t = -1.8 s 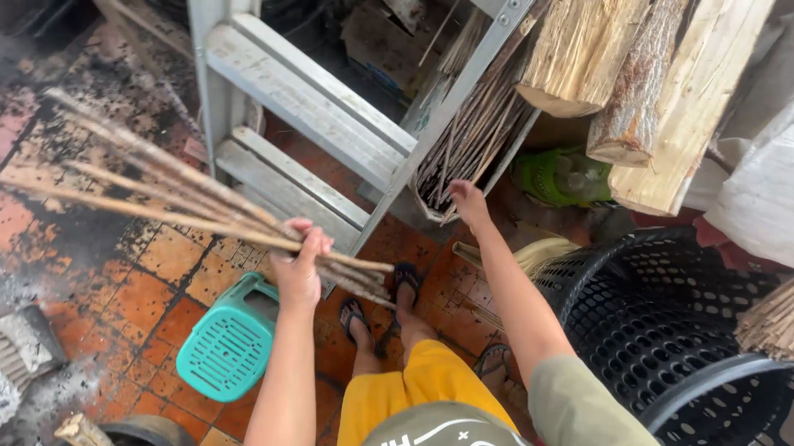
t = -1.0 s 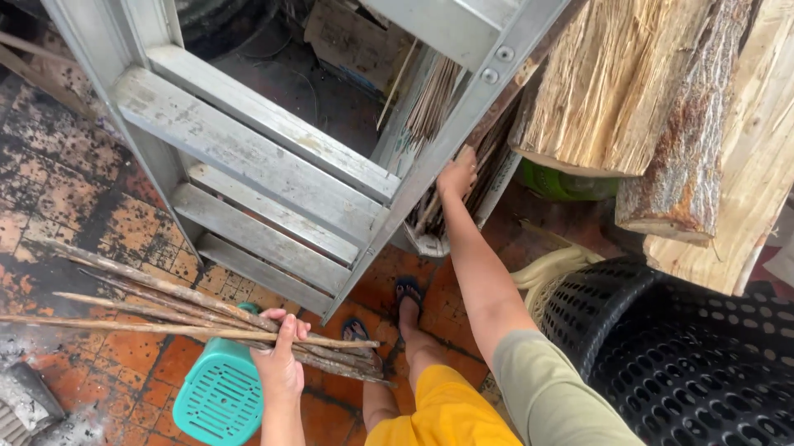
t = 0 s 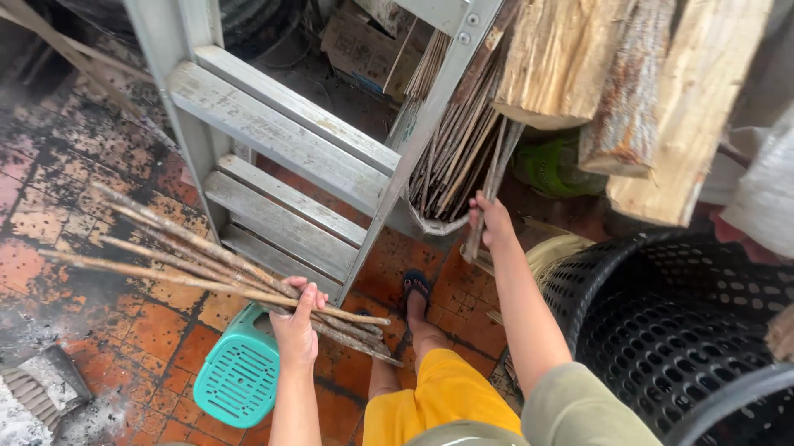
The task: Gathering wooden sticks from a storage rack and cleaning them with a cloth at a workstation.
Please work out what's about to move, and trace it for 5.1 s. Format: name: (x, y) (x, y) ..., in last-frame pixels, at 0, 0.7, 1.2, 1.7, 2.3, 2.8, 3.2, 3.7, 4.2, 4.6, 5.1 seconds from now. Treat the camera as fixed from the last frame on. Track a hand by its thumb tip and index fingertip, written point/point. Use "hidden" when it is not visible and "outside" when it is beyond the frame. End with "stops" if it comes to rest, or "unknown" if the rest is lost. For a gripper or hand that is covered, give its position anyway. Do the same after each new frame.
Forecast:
large bundle of wooden sticks: (233, 278) (232, 370) (248, 430) outside (316, 370) (131, 364) (122, 367) (177, 375) (163, 382) (205, 394) (202, 387)
small bunch of thin sticks: (493, 183) (444, 300) (354, 352) (321, 374) (337, 373) (469, 332) (506, 219) hidden hidden hidden hidden
thin grey-brown stick: hidden hidden hidden hidden hidden (168, 378) (153, 399) (127, 353) hidden hidden hidden
left hand: (312, 287)/(303, 283) (318, 411)/(310, 397) outside/(306, 445) outside (297, 398)/(285, 389) (226, 367)/(226, 352) (227, 363)/(228, 356) (243, 369)/(249, 366) (207, 378)/(216, 351) (195, 418)/(197, 384) (189, 424)/(190, 412)
right hand: (478, 196)/(476, 198) (451, 395)/(450, 362) (363, 431)/(361, 378) (319, 445)/(319, 387) (369, 424)/(355, 395) (469, 390)/(466, 361) (481, 256)/(480, 241) (309, 381)/(291, 357) outside/(271, 429) outside/(282, 439) (291, 431)/(295, 406)

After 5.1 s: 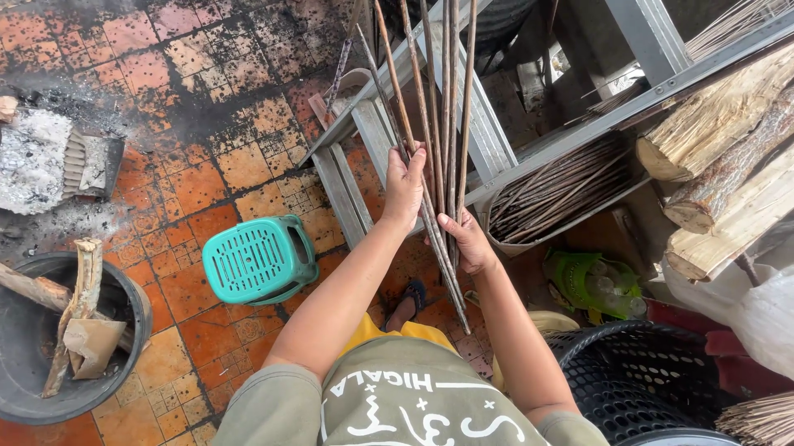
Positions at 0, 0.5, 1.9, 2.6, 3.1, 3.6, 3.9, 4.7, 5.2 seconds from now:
large bundle of wooden sticks: (432, 142) (427, 147) (440, 139) (417, 160) (425, 166) (396, 161) (357, 171) (410, 157) (396, 163)
pale wooden stick: hidden hidden hidden hidden hidden (556, 209) (550, 247) (544, 191) hidden
left hand: (424, 149)/(420, 148) (436, 153)/(418, 141) (471, 174)/(462, 170) (445, 184)/(437, 179) (448, 183)/(442, 179) (426, 185)/(418, 179) (396, 198)/(387, 191) (432, 180)/(426, 175) (423, 181)/(415, 174)
right hand: (436, 214)/(438, 208) (438, 218)/(438, 220) (496, 224)/(497, 222) (536, 215)/(541, 213) (547, 199)/(553, 208) (516, 251)/(516, 245) (493, 301)/(496, 293) (531, 228)/(535, 231) (513, 225)/(511, 221)

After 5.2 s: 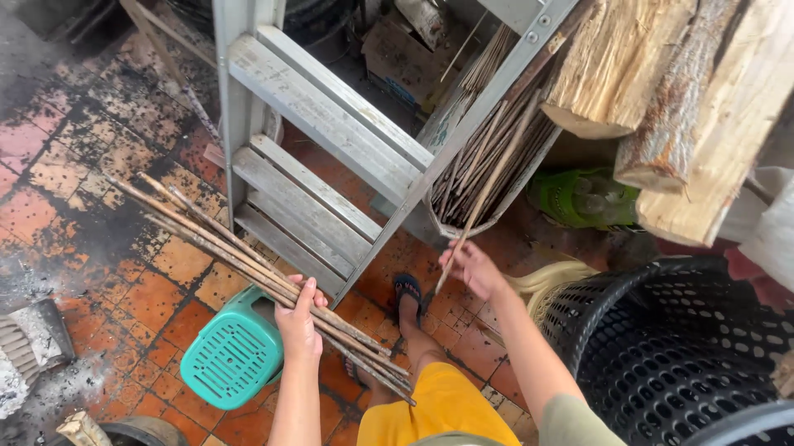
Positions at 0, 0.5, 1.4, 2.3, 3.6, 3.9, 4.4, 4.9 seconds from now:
large bundle of wooden sticks: (267, 282) (203, 351) (269, 260) (262, 286) outside outside outside outside
pale wooden stick: (484, 196) (458, 240) hidden hidden hidden hidden hidden hidden
brown wooden stick: hidden hidden hidden (489, 184) (227, 426) (220, 443) outside outside
left hand: (313, 282)/(300, 278) (264, 352)/(250, 347) (308, 266)/(299, 263) (302, 288)/(292, 286) outside outside outside outside
right hand: (453, 249)/(451, 242) (439, 291)/(439, 283) (483, 186)/(479, 190) (472, 216)/(466, 214) outside outside outside outside

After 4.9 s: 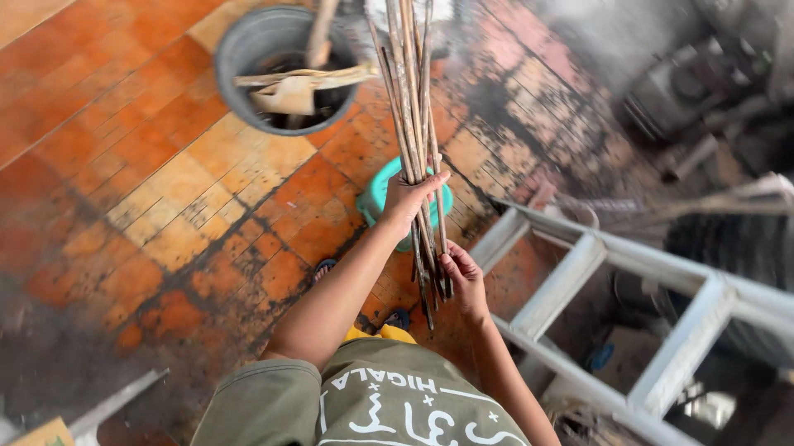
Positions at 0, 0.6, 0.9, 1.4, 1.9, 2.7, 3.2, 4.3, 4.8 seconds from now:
large bundle of wooden sticks: (414, 155) (41, 69) outside outside outside outside outside outside outside
left hand: (449, 173)/(437, 163) outside/(9, 37) outside outside outside outside outside outside outside
right hand: (443, 255)/(442, 243) (140, 144)/(158, 127) (124, 11)/(113, 37) outside outside outside outside outside outside

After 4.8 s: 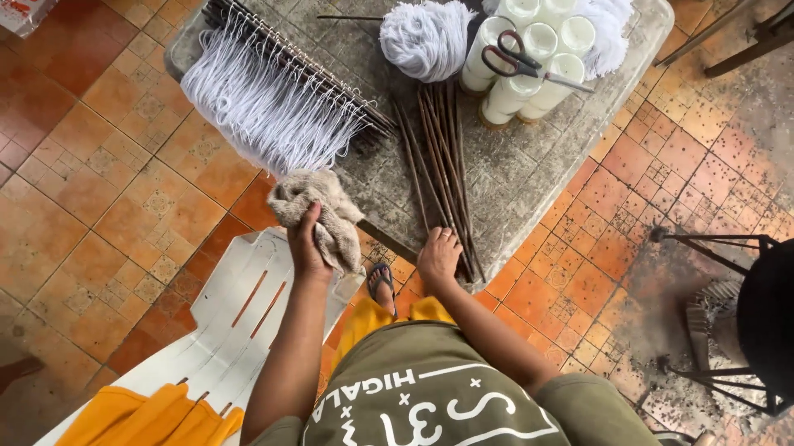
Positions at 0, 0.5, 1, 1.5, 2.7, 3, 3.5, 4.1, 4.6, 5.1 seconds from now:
beige cloth: (319, 213) (365, 227) (405, 238) (390, 112) (487, 263) (468, 260) (411, 211) (359, 209) (375, 218) (424, 193)
few dark wooden sticks: hidden hidden (403, 169) (423, 200) (666, 164) (764, 229) (538, 163) (545, 161) stops
left hand: (318, 201)/(314, 200) (367, 222)/(360, 211) (415, 234)/(414, 227) (395, 104)/(386, 109) (496, 290)/(490, 279) (464, 263)/(467, 263) (436, 204)/(432, 202) (376, 191)/(372, 193) (392, 210)/(390, 216) (438, 156)/(420, 174)
right hand: (425, 250)/(438, 233) (435, 260)/(450, 250) (439, 257)/(445, 268) (451, 303)/(453, 325) (615, 205)/(586, 220) outside (529, 165)/(550, 162) (516, 187)/(544, 176) (471, 246)/(481, 242) (459, 273)/(461, 283)

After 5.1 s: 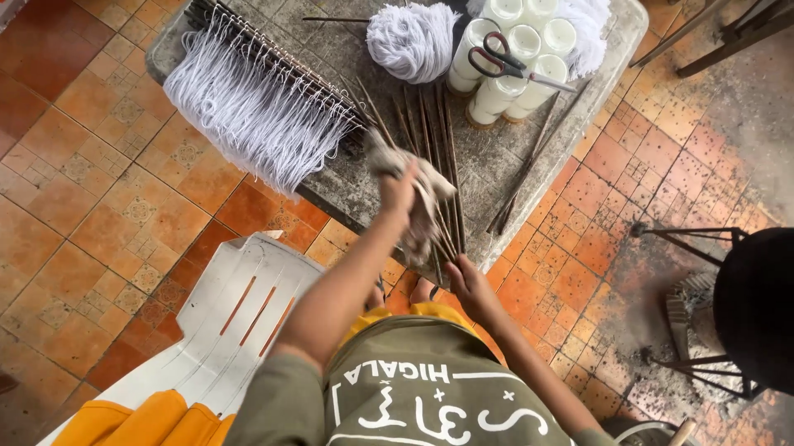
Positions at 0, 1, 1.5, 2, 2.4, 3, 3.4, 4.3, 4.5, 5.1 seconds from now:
beige cloth: (412, 192) (523, 255) (496, 220) (418, 194) (376, 201) (361, 224) (412, 164) (441, 209) (453, 189) (540, 250)
few dark wooden sticks: (407, 180) (672, 239) (742, 199) (518, 153) (514, 169) stops
few dark wooden sticks: hidden hidden hidden hidden hidden (415, 165) (414, 174) (426, 165) (471, 165) (711, 195)
left hand: (425, 153)/(407, 172) (526, 275)/(518, 268) (500, 233)/(495, 236) (423, 201)/(421, 201) (383, 195)/(373, 193) (368, 218)/(365, 213) (433, 188)/(420, 181) (456, 189)/(431, 196) (480, 194)/(474, 184) (561, 267)/(542, 271)
right hand: (448, 270)/(450, 280) (757, 216)/(716, 219) (743, 192)/(722, 191) (509, 159)/(522, 153) (441, 227)/(459, 219) (423, 247)/(431, 241) (447, 266)/(439, 277) (455, 283)/(453, 293) (484, 250)/(479, 246) (670, 205)/(642, 211)

